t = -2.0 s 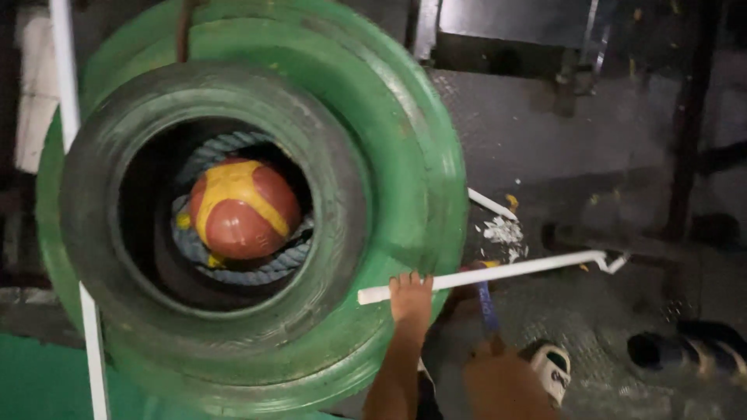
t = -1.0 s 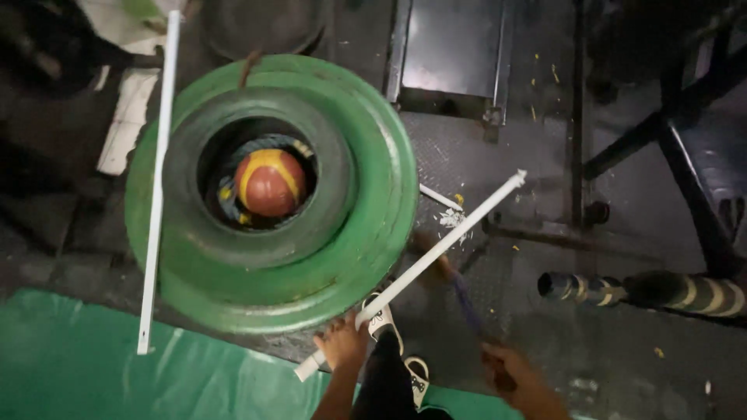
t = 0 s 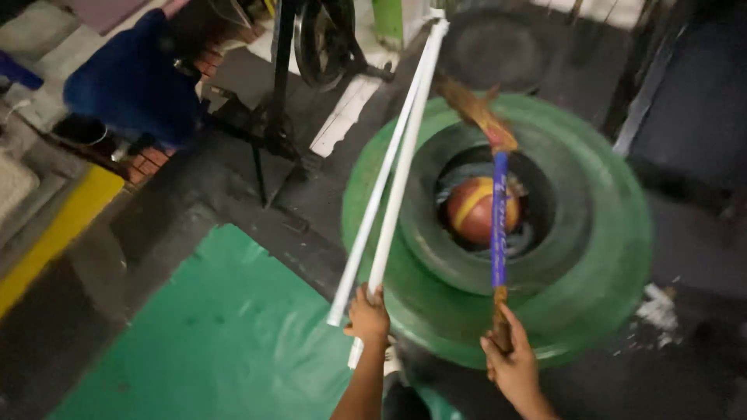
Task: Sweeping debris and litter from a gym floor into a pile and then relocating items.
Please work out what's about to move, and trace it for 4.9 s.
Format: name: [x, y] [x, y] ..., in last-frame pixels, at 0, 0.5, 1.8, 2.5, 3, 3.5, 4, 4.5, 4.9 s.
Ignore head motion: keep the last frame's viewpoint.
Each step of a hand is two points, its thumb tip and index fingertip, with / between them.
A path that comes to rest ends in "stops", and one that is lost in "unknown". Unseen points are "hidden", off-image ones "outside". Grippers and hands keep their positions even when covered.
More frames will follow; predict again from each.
straw broom with blue handle: [500, 216] [477, 197] [672, 344] [675, 355] [656, 366] outside [650, 406] outside outside
long white tube with broken end: [399, 187] [399, 186] [351, 239] stops
short white tube piece: [683, 313] [683, 313] [683, 313] [683, 313] [683, 313] [572, 359] [583, 390] stops
left hand: [379, 290]/[364, 286] [367, 265]/[357, 261] [571, 417]/[565, 405] [552, 401]/[545, 390] outside outside outside outside outside
right hand: [481, 338]/[501, 305] [430, 319]/[451, 300] outside outside outside/[673, 407] outside outside outside outside

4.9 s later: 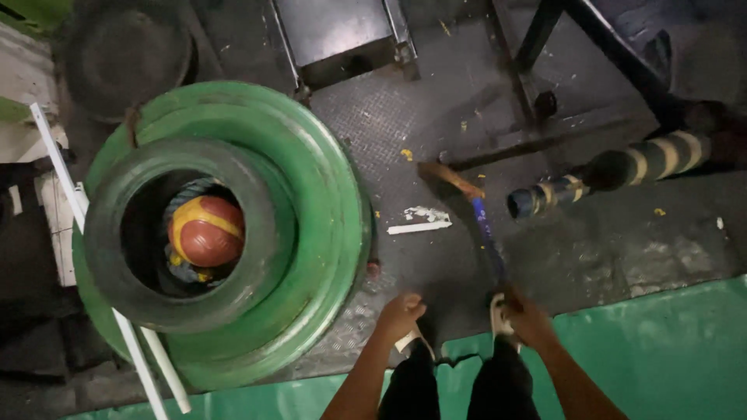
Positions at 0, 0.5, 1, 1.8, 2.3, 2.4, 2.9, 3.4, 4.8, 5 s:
straw broom with blue handle: [484, 231] [504, 280] [496, 253] [471, 274] [475, 333] [479, 326] [496, 302] [433, 356] [509, 307] [536, 301]
short white tube piece: [419, 228] [448, 245] [427, 373] stops
pile of white shards: [426, 213] [436, 238] [430, 238] [430, 238] [433, 271] [444, 282] stops
small red cap: [373, 268] [373, 268] [373, 268] [373, 268] [373, 268] [373, 268] [373, 268] [373, 268] [421, 266] [457, 255]
left hand: [421, 303]/[416, 294] [460, 330]/[451, 323] [495, 373]/[482, 361] [421, 393]/[420, 380] [418, 401]/[413, 389] [422, 394]/[416, 385] [455, 395]/[450, 385] [460, 419]/[453, 407] [452, 391]/[442, 376] [454, 392]/[444, 380]
right hand: [504, 305]/[511, 285] [554, 352]/[548, 332] [535, 302]/[529, 285] [489, 337]/[500, 330] [523, 408]/[511, 373] [529, 415]/[524, 378] [565, 391]/[560, 355] [517, 382]/[483, 367] [574, 386]/[561, 350] [579, 377]/[572, 349]

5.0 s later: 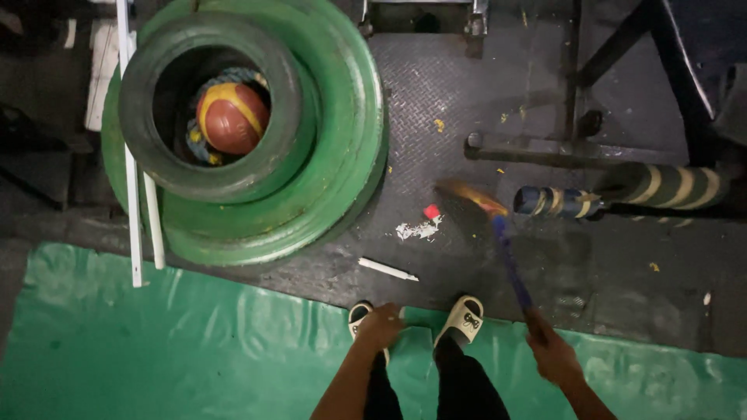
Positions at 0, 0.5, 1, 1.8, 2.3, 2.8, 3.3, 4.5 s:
straw broom with blue handle: [509, 257] [467, 276] [496, 343] [490, 312] [518, 365] outside outside outside
short white tube piece: [388, 270] [388, 270] [388, 270] [470, 279] [509, 301] [441, 230] [441, 230] hidden
left hand: [402, 319]/[397, 308] [386, 320]/[383, 310] [414, 330]/[413, 327] [401, 328]/[401, 319] [436, 332]/[435, 319] [543, 407]/[540, 389] outside outside
right hand: [527, 336]/[530, 310] [456, 333]/[456, 324] outside [508, 377]/[508, 356] outside outside outside outside

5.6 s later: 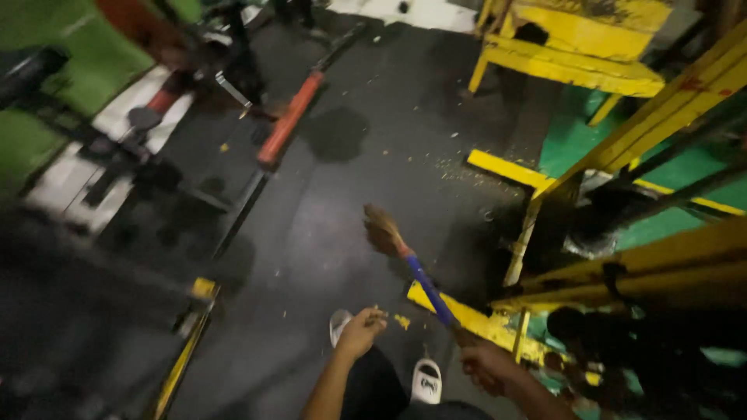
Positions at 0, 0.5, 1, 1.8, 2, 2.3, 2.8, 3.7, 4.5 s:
straw broom with blue handle: [425, 283] [442, 212] [450, 156] [557, 114] [487, 133] [480, 96] [529, 110] [447, 111] [384, 88]
left hand: [385, 320]/[382, 311] [376, 237]/[374, 232] [387, 175]/[387, 174] [444, 103]/[442, 104] [443, 103]/[440, 104] [449, 97]/[446, 98] [449, 102]/[445, 103] [369, 94]/[369, 96] [340, 102]/[339, 104]
right hand: [462, 353]/[470, 366] [459, 271]/[460, 278] [452, 207]/[458, 209] [539, 137]/[540, 143] [491, 160]/[496, 164] [501, 122]/[501, 126] [524, 145]/[523, 142] [439, 135]/[443, 144] [387, 112]/[390, 114]

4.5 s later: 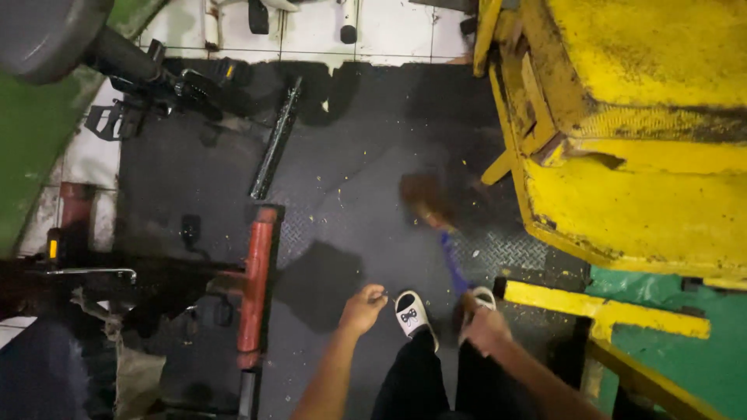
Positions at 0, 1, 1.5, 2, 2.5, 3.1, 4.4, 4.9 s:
straw broom with blue handle: [451, 254] [414, 104] [397, 108] [321, 324] [338, 219] [335, 360] [206, 298] [231, 364]
left hand: [385, 298]/[380, 288] [364, 202]/[356, 202] [363, 225]/[361, 222] [353, 345]/[348, 342] [364, 382]/[361, 375] [367, 377]/[365, 376] [264, 360]/[268, 362] [253, 391]/[257, 392]
right hand: [465, 324]/[466, 310] [444, 156]/[450, 151] [443, 157]/[446, 142] [380, 316]/[367, 304] [382, 246]/[388, 240] [369, 324]/[371, 322] [247, 279]/[245, 265] [255, 347]/[249, 339]

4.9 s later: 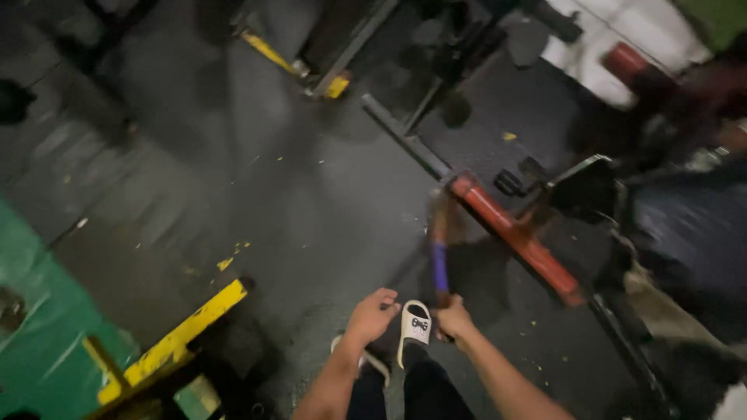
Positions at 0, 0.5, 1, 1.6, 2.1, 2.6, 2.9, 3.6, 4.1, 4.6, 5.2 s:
straw broom with blue handle: [439, 259] [389, 225] [280, 291] [308, 181] [232, 181] [242, 200] [203, 166] [207, 151] outside [275, 69] outside
left hand: [397, 306]/[393, 294] [331, 323]/[329, 313] [250, 340]/[248, 334] [229, 276]/[230, 268] [224, 231]/[222, 230] [208, 219]/[208, 218] [186, 229]/[185, 227] [202, 195]/[204, 193] [214, 125]/[214, 126] [249, 98]/[249, 99] [213, 115]/[216, 118]
right hand: [432, 308]/[443, 299] [423, 300]/[433, 282] [289, 335]/[291, 343] [332, 255]/[346, 241] [265, 202]/[270, 199] [304, 193]/[304, 183] [227, 146]/[232, 139] [265, 175]/[275, 174] [323, 89]/[340, 71] [291, 123]/[306, 114] [238, 33]/[233, 13]

